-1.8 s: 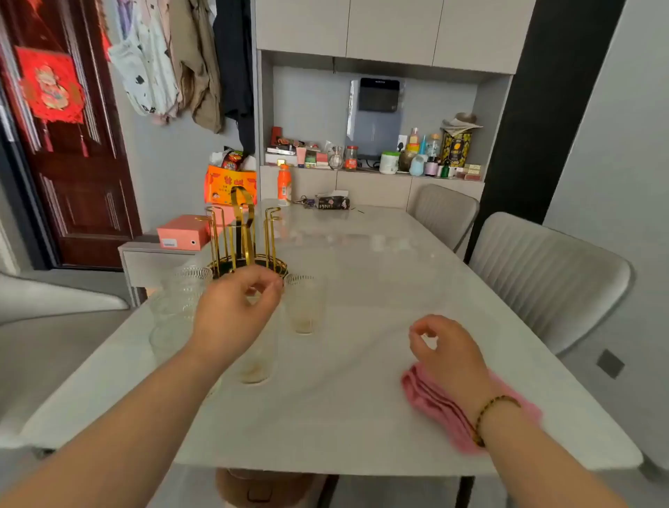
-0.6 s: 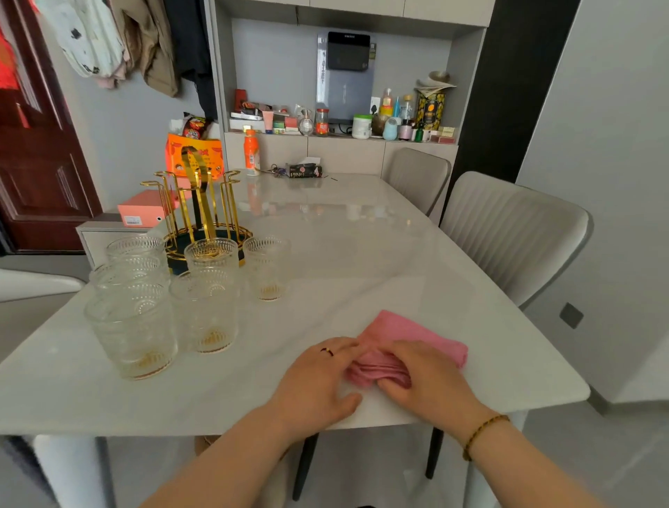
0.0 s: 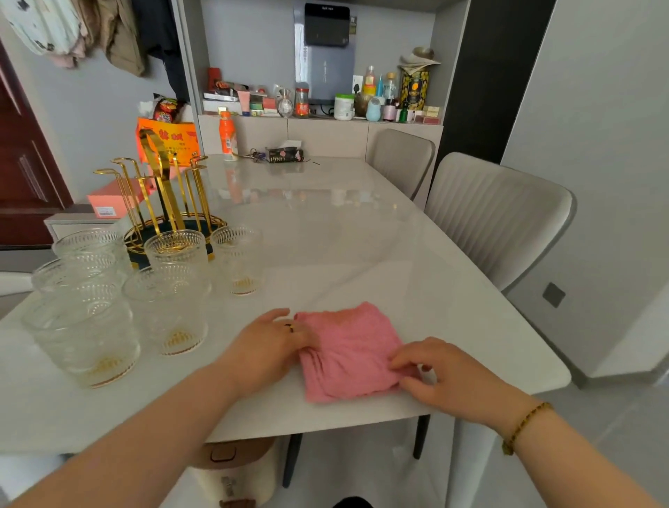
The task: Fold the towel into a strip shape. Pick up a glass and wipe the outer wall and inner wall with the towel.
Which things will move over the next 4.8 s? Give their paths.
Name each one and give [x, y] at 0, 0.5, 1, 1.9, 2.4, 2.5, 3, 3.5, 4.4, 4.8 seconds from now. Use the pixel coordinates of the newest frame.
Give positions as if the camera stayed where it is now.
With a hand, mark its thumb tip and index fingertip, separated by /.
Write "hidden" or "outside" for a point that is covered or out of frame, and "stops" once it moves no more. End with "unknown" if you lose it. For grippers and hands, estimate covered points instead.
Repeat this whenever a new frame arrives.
pink towel: [352, 353] [349, 347] [347, 328] [329, 316] [292, 320] [296, 322] [292, 329] [291, 332] [297, 286] [297, 267]
clear embossed drinking glass: [170, 310] [170, 310] [170, 310] [170, 310] [170, 310] [170, 310] [170, 310] [181, 297] [262, 262] [261, 253]
left hand: [297, 354]/[312, 364] [358, 400]/[356, 356] [330, 300]/[326, 277] [335, 284]/[342, 275] [236, 310]/[249, 295] [204, 329]/[204, 309] [210, 324]/[130, 313] [218, 302]/[145, 302] [287, 269]/[266, 254] [272, 262]/[272, 247]
right hand: [392, 370]/[376, 353] [403, 364]/[386, 358] [378, 299]/[379, 294] [331, 280]/[347, 274] [294, 282]/[294, 282] [296, 284]/[292, 286] [294, 289]/[289, 291] [287, 292]/[298, 290] [283, 259]/[290, 243] [285, 231]/[293, 218]

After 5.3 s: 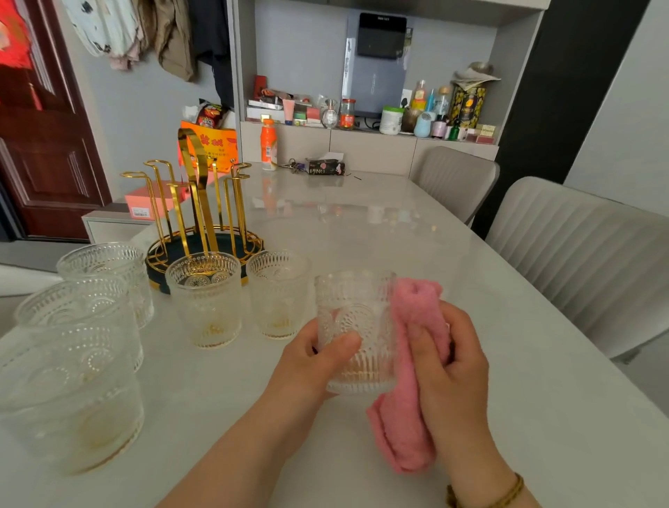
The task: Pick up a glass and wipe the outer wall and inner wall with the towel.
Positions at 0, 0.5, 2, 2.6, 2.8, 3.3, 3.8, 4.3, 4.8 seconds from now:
pink towel: [408, 375] [409, 354] [392, 376] [403, 373] [405, 357] [403, 383] [399, 372] [408, 370] [396, 370]
clear embossed drinking glass: [356, 332] [352, 324] [334, 314] [346, 323] [347, 322] [348, 312] [355, 318] [362, 320] [354, 315]
left hand: [361, 344]/[362, 320] [364, 341]/[362, 316] [374, 347]/[347, 302] [374, 348]/[355, 304] [369, 355]/[356, 304] [349, 328]/[372, 310] [384, 366]/[355, 320] [381, 358]/[376, 326] [369, 354]/[370, 321]
right hand: [401, 321]/[405, 299] [390, 291]/[403, 285] [374, 339]/[379, 311] [387, 338]/[390, 322] [384, 288]/[400, 285] [393, 327]/[400, 319] [392, 333]/[399, 311] [406, 327]/[413, 304] [389, 338]/[395, 313]

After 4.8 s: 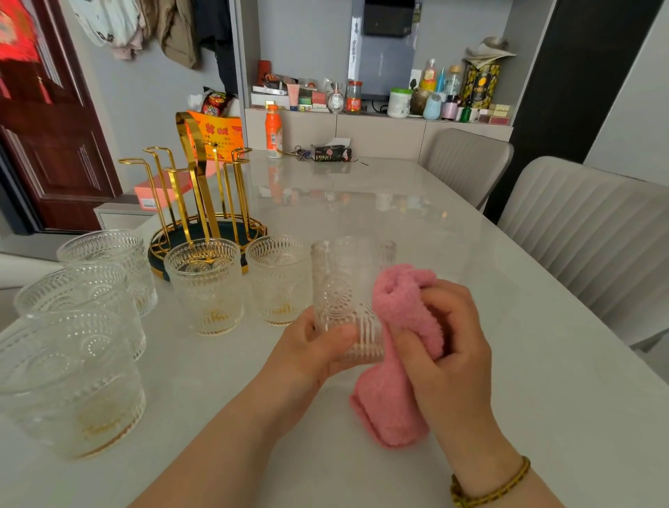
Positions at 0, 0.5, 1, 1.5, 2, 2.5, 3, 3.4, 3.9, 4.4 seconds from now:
pink towel: [395, 356] [400, 353] [391, 346] [382, 361] [384, 351] [399, 346] [386, 342] [390, 355] [401, 360] [397, 353]
clear embossed drinking glass: [352, 300] [355, 286] [350, 298] [329, 281] [318, 273] [347, 287] [343, 288] [330, 278] [330, 276] [337, 278]
left hand: [367, 339]/[372, 307] [356, 312]/[384, 295] [377, 348]/[355, 304] [338, 320]/[352, 287] [334, 310]/[347, 278] [348, 326]/[348, 310] [360, 338]/[344, 296] [340, 321]/[343, 293] [355, 328]/[343, 286] [355, 324]/[351, 285]
right hand: [388, 323]/[395, 296] [395, 325]/[410, 275] [384, 315]/[391, 275] [371, 325]/[376, 299] [363, 310]/[377, 288] [391, 299]/[397, 277] [376, 303]/[386, 281] [376, 314]/[379, 300] [382, 315]/[387, 303] [377, 295]/[386, 291]

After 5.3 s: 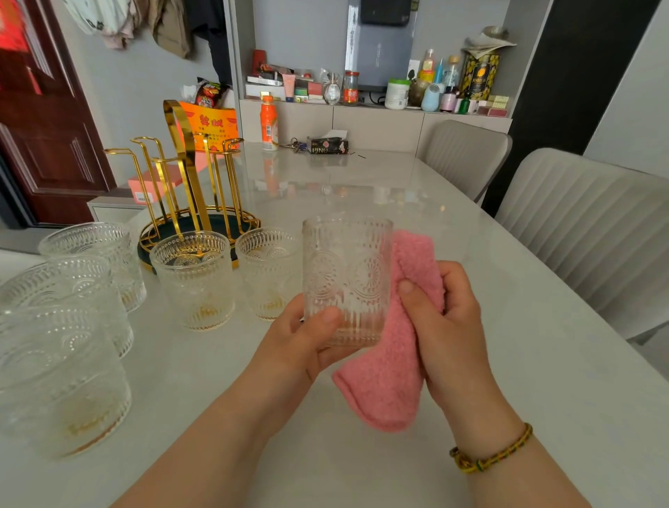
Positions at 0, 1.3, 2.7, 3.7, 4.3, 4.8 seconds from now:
pink towel: [399, 333] [386, 332] [374, 346] [368, 353] [370, 364] [376, 373]
clear embossed drinking glass: [347, 282] [332, 267] [324, 267] stops
left hand: [351, 318]/[354, 285] [347, 300]/[332, 278] [311, 303]/[343, 282] [322, 310]/[334, 290] [335, 307]/[335, 294] [332, 297]/[339, 286]
right hand: [391, 276]/[405, 279] [372, 298]/[386, 284] [368, 307]/[375, 285] [355, 303]/[370, 297] [353, 310]/[363, 297] [365, 305]/[368, 309]

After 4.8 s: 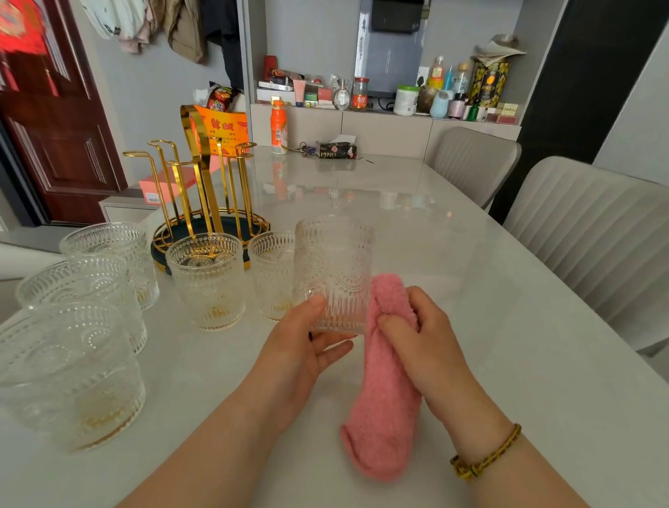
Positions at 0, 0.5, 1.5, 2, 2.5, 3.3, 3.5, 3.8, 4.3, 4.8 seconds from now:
pink towel: [385, 377] [411, 339] [390, 356] [393, 368] [442, 322] [456, 300] [450, 295] [439, 288] [392, 301] [387, 321]
clear embossed drinking glass: [332, 275] [363, 288] [330, 283] [330, 285] [379, 320] [379, 324] [379, 323] [373, 320] [370, 319] [372, 330]
left hand: [344, 301]/[349, 291] [360, 318]/[369, 297] [358, 325]/[366, 298] [342, 308]/[348, 294] [385, 375]/[377, 315] [383, 406]/[376, 309] [396, 436]/[382, 310] [379, 399]/[375, 303] [377, 394]/[370, 301] [377, 372]/[367, 302]
right hand: [375, 310]/[378, 314] [400, 279]/[411, 272] [375, 321]/[389, 301] [379, 300]/[381, 304] [440, 265]/[439, 258] [423, 232]/[411, 203] [475, 369]/[436, 256] [451, 304]/[429, 240] [387, 287]/[366, 253] [383, 331]/[387, 315]

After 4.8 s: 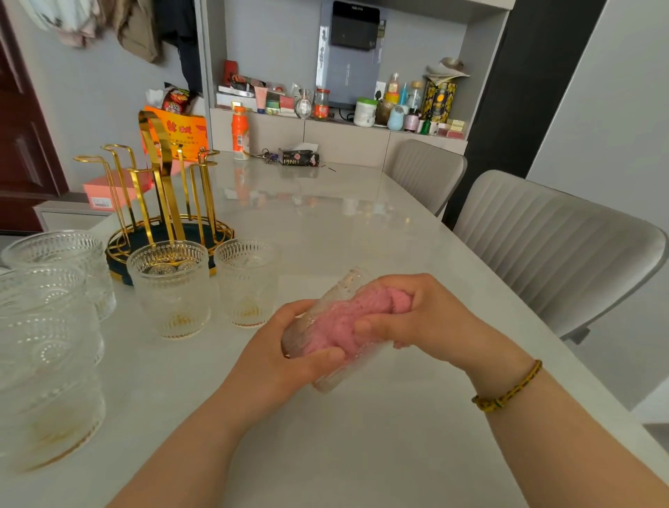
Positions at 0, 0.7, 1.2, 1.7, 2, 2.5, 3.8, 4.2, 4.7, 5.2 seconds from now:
pink towel: [350, 319] [367, 338] [366, 337] [367, 339] [368, 325] [373, 334] [379, 336] [369, 334] [372, 326] [376, 330]
clear embossed drinking glass: [337, 329] [349, 337] [355, 335] [357, 335] [355, 327] [362, 333] [370, 335] [351, 339] [360, 334] [365, 334]
left hand: [342, 366]/[331, 304] [346, 344]/[331, 312] [342, 366]/[329, 290] [347, 362]/[325, 279] [340, 345]/[330, 294] [355, 376]/[334, 283] [360, 379]/[343, 283] [332, 332]/[339, 315] [339, 354]/[342, 319] [358, 381]/[342, 291]
right hand: [347, 329]/[350, 315] [365, 399]/[352, 328] [370, 324]/[360, 331] [372, 317]/[356, 329] [372, 353]/[354, 313] [368, 317]/[354, 316] [382, 315]/[371, 334] [360, 355]/[355, 329] [389, 344]/[362, 340] [383, 327]/[357, 323]

